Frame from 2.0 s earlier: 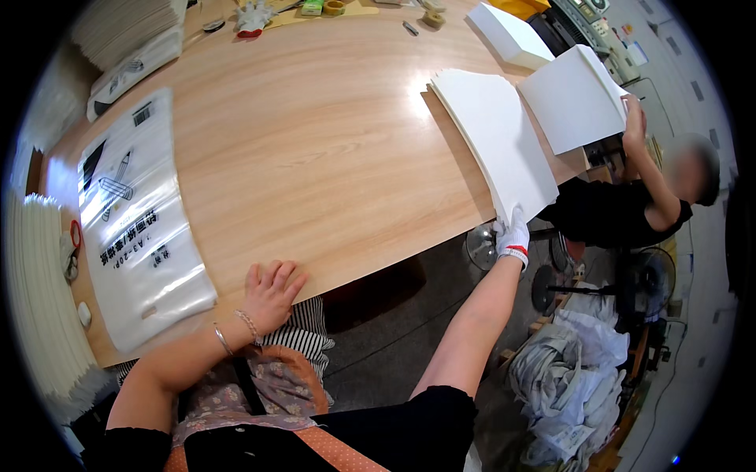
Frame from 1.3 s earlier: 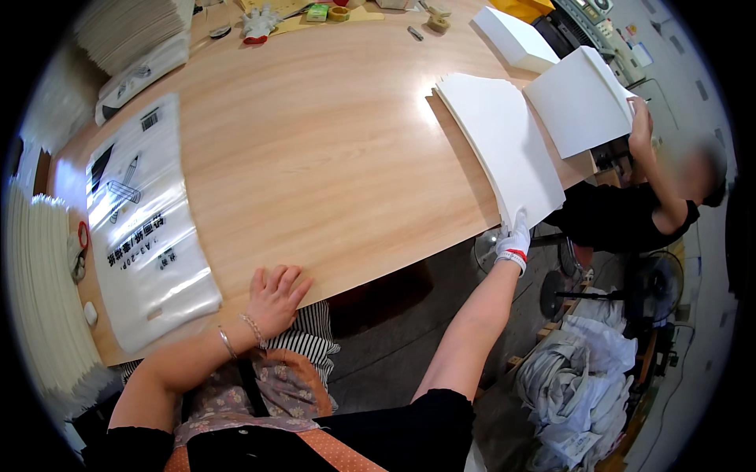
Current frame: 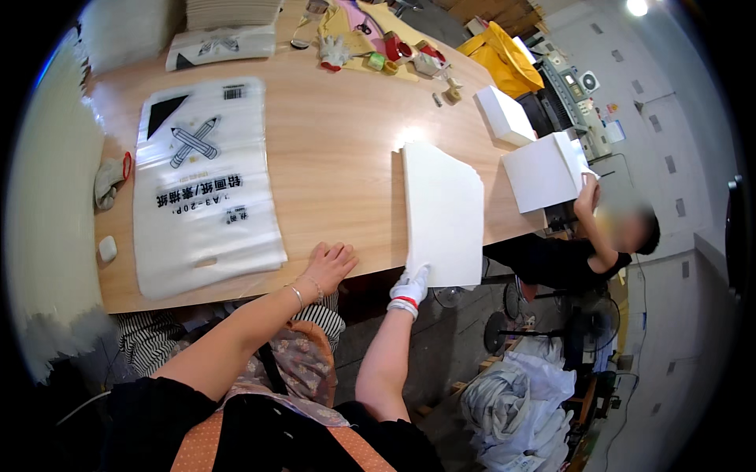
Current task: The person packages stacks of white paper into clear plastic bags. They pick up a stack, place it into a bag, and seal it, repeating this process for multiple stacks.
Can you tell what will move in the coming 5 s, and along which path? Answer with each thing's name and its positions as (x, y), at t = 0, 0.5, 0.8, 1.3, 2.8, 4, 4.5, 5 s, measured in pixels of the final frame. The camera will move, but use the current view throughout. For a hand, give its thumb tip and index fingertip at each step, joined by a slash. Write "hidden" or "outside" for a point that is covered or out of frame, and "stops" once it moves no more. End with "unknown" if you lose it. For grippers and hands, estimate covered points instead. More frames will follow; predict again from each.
large fanned stack of white paper: (444, 215) (397, 221) (387, 230) (389, 234) (381, 189) stops
left hand: (340, 276)/(354, 260) (326, 320)/(326, 309) (308, 335)/(310, 331) (275, 335)/(275, 329) (218, 322)/(217, 314) (158, 265)/(142, 248) (149, 332)/(148, 324) (114, 332)/(109, 328)
right hand: (427, 266)/(416, 265) (380, 277)/(373, 278) (374, 288)/(367, 288) (385, 302)/(373, 286) (406, 248)/(397, 243) (276, 256)/(279, 248) (264, 259)/(273, 246) (296, 286)/(294, 275)

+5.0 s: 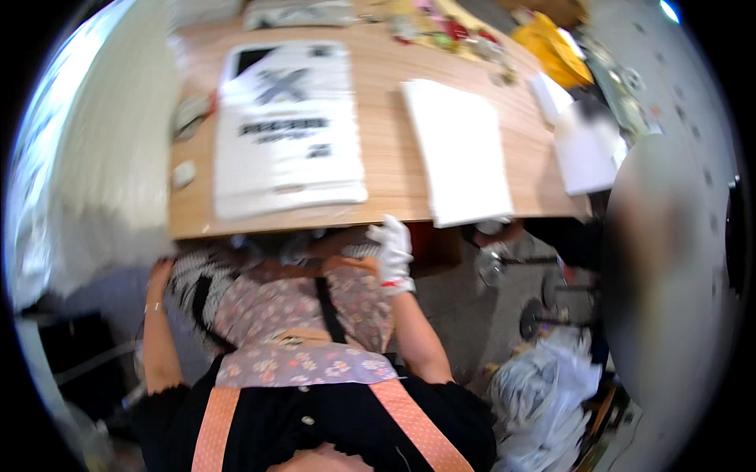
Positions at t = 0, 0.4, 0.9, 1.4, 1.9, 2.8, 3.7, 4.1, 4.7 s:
left hand: (173, 259)/(168, 255) (200, 257)/(194, 250) (191, 300)/(196, 288) (196, 286)/(197, 273) (206, 281)/(215, 276) (311, 300)/(315, 289) (367, 271)/(373, 269) (376, 257)/(383, 247) (352, 278)/(361, 271)
right hand: (387, 226)/(384, 218) (318, 259)/(314, 251) (242, 264)/(233, 261) (251, 258)/(243, 257) (253, 274)/(253, 262) (392, 268)/(394, 267) (410, 254)/(412, 252) (381, 256)/(389, 249) (396, 289)/(392, 279)

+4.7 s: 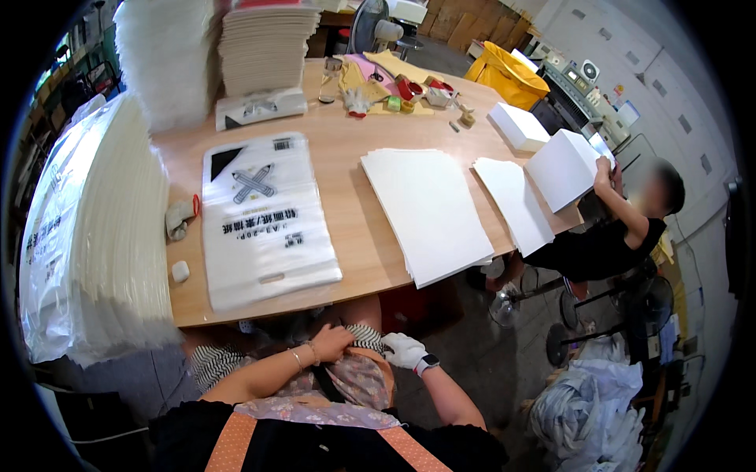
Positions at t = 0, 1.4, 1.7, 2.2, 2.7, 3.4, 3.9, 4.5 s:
clear printed plastic bag: (267, 218) (267, 218) (267, 218) (266, 220) (265, 216) (262, 205) (260, 230) (280, 239)
left hand: (344, 350)/(352, 342) (302, 371)/(293, 348) (278, 352)/(276, 347) (284, 278)/(279, 278) (265, 246)/(263, 253) (263, 199)/(262, 208) (249, 235)/(250, 241) (318, 272)/(321, 272)
right hand: (389, 351)/(383, 343) (301, 366)/(301, 363) (304, 352)/(304, 354) (299, 351)/(302, 351) (276, 314)/(275, 313) (270, 239)/(271, 229) (364, 300)/(370, 286) (429, 262)/(437, 249)

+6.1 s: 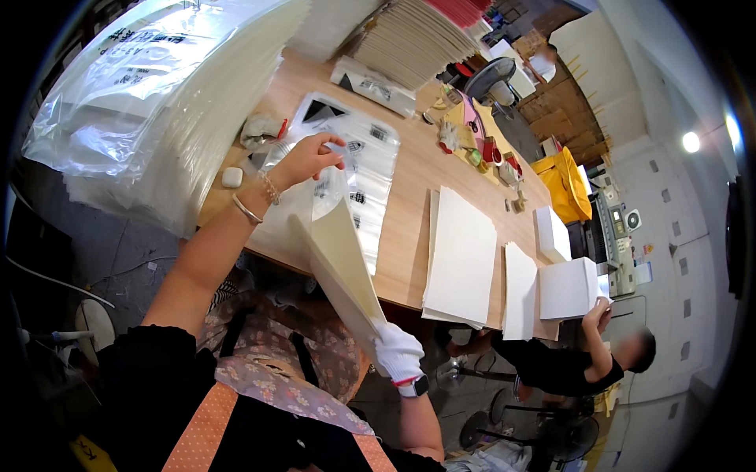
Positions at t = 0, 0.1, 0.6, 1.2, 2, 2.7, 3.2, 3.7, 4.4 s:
clear printed plastic bag: (305, 189) (297, 186) (329, 177) (329, 226) (317, 255) (167, 1) (146, 55) stops
thin bundle of white paper: (345, 277) (346, 279) (326, 242) (309, 272) (323, 248) outside (154, 49) stops
clear printed plastic bag: hidden hidden hidden (333, 153) (333, 153) (333, 153) (333, 153) (329, 186) (334, 186)
left hand: (334, 159)/(337, 151) (338, 155)/(341, 148) (353, 279)/(363, 264) (248, 259)/(247, 246) (246, 299)/(249, 298) unknown
right hand: (377, 336)/(374, 321) (380, 345)/(379, 328) (366, 285)/(380, 275) (365, 293)/(370, 301) (367, 346)/(367, 353) (200, 123)/(186, 126) (275, 311)/(268, 312) (300, 326)/(293, 325) (302, 281)/(297, 278)

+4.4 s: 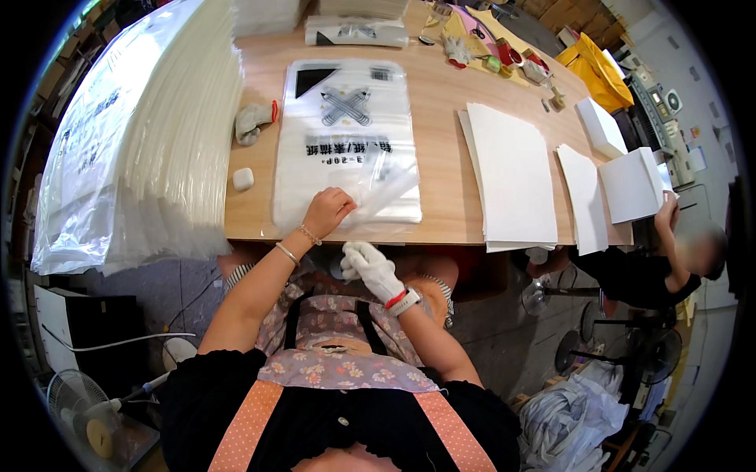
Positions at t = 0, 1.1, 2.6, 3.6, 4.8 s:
clear printed plastic bag: (348, 144) (366, 143) (344, 198) (312, 182) (343, 214)
thin bundle of white paper: (515, 173) (515, 173) (453, 230) (399, 251) (342, 209)
left hand: (354, 206)/(348, 205) (354, 104)/(356, 98) (408, 291)/(418, 262) (401, 201)/(412, 180) (271, 288)/(268, 279)
right hand: (350, 252)/(346, 249) (357, 199)/(365, 177) (442, 262)/(435, 252) (438, 286)/(437, 269) (410, 300)/(411, 278)

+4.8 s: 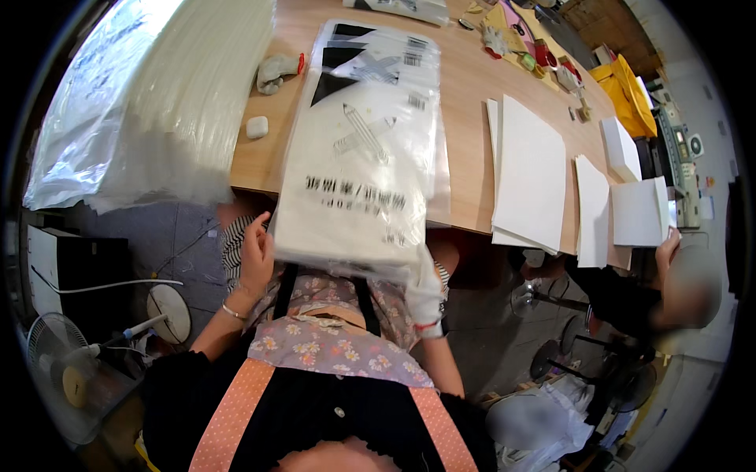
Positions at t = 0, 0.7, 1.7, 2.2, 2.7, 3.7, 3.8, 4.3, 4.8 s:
clear printed plastic bag: (358, 177) (214, 54) (104, 77) stops
thin bundle of white paper: (358, 171) (212, 29) (114, 66) stops
clear printed plastic bag: hidden (401, 124) (378, 123) (389, 126) (387, 118) (384, 135) (384, 134) (409, 135) (451, 147)
left hand: (268, 243)/(267, 234) (95, 150)/(105, 144) (385, 211)/(379, 200) (377, 186)/(366, 198) (372, 153)/(372, 167) (347, 149)/(356, 159) (338, 135)/(345, 144) (398, 141)/(401, 137) (396, 171)/(405, 171)
right hand: (410, 277)/(415, 254) (329, 156)/(327, 142) (381, 262)/(387, 259) (347, 239)/(350, 239) (352, 237)/(354, 236) (415, 208)/(418, 215) (427, 212)/(434, 215) (385, 205)/(386, 191) (510, 210)/(514, 199)

